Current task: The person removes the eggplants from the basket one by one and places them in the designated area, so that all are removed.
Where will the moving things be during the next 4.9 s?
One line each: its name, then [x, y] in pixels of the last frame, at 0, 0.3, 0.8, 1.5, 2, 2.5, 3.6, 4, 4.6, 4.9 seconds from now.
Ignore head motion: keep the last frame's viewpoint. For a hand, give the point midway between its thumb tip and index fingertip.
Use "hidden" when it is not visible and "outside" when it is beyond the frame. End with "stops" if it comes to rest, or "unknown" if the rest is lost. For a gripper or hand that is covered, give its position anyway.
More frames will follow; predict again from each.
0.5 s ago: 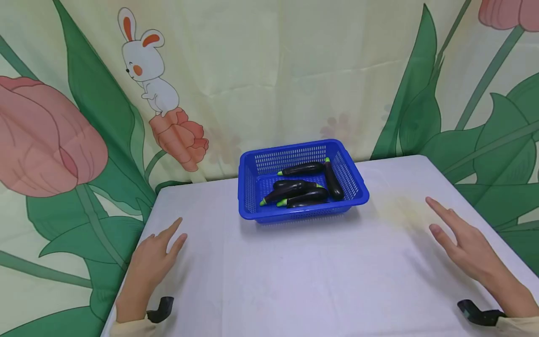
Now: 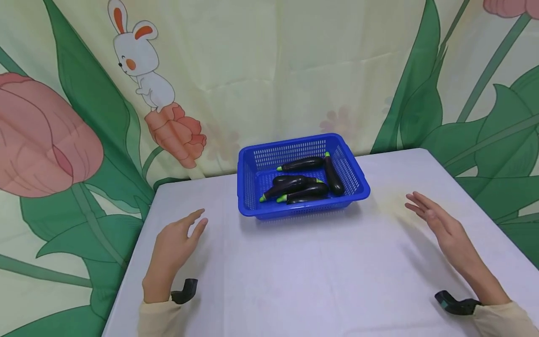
dark purple eggplant with green stem: [283, 189] [283, 189] [283, 189] [283, 189] [283, 189] [289, 183] [288, 185] [287, 182] [287, 177] [287, 174]
left hand: [206, 217] [217, 212] [238, 199] [279, 183] [293, 177] [294, 178] [294, 183] [292, 179] [291, 174] [291, 171]
right hand: [423, 204] [409, 200] [386, 190] [366, 183] [363, 181] stops

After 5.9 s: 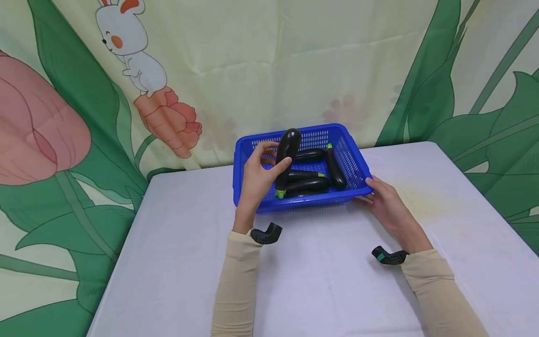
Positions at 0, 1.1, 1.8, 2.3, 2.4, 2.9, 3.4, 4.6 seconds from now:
dark purple eggplant with green stem: [285, 157] [243, 167] [210, 186] [214, 197] [214, 199] [216, 205] [216, 206] [221, 204]
left hand: [286, 152] [241, 155] [208, 176] [213, 188] [213, 190] [215, 197] [213, 198] [211, 182]

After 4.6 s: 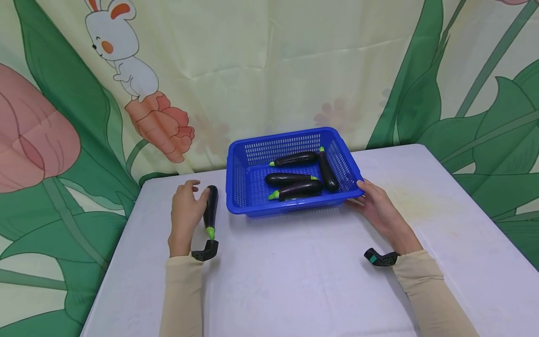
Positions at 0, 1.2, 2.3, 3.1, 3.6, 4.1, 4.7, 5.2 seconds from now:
dark purple eggplant with green stem: [298, 189] [298, 189] [298, 189] [304, 186] [303, 184] [303, 184] [304, 180] [302, 177]
left hand: [204, 186] [268, 175] [308, 180] [314, 185] [309, 182] [307, 181] [307, 179] [305, 174]

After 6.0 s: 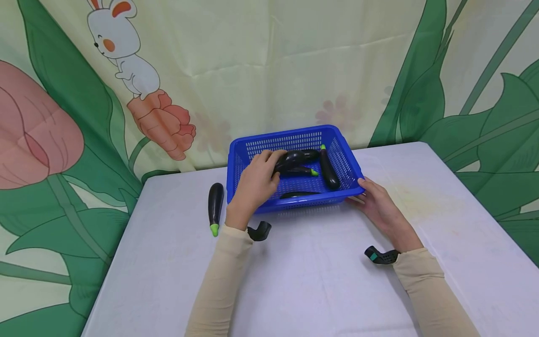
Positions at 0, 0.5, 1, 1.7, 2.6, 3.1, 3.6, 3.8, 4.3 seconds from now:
dark purple eggplant with green stem: [282, 163] [256, 164] [226, 168] [207, 182] [196, 196] [198, 205] [198, 206] [198, 206] [203, 206]
left hand: [285, 162] [257, 163] [228, 166] [207, 174] [194, 188] [194, 195] stops

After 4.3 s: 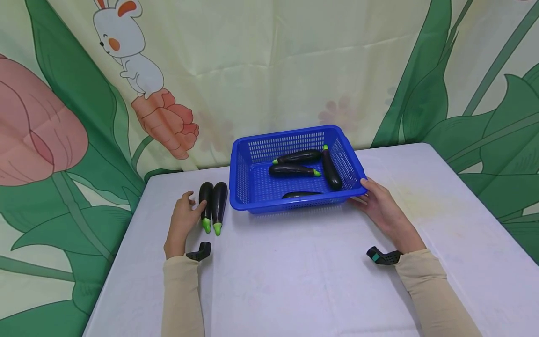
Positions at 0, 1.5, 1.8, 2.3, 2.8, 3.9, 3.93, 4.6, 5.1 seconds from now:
left hand: [198, 197] [234, 175] [252, 168] [281, 165] [303, 161] [305, 168] [304, 169] [300, 176] [301, 175]

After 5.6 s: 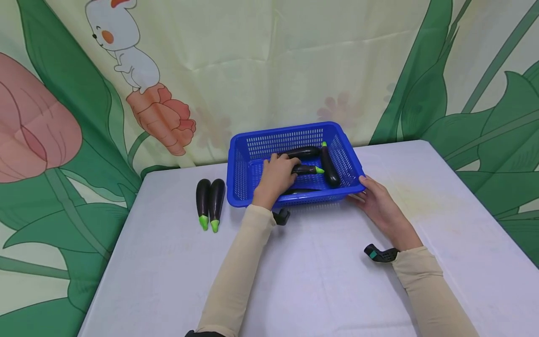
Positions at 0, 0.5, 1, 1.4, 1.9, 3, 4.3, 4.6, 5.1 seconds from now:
dark purple eggplant with green stem: [298, 169] [300, 161] [299, 158] [291, 158] [268, 162] [223, 168] [188, 188] [188, 195] [190, 202]
left hand: [301, 168] [302, 161] [301, 160] [294, 159] [272, 155] [221, 161] [185, 182] [185, 190] [186, 197]

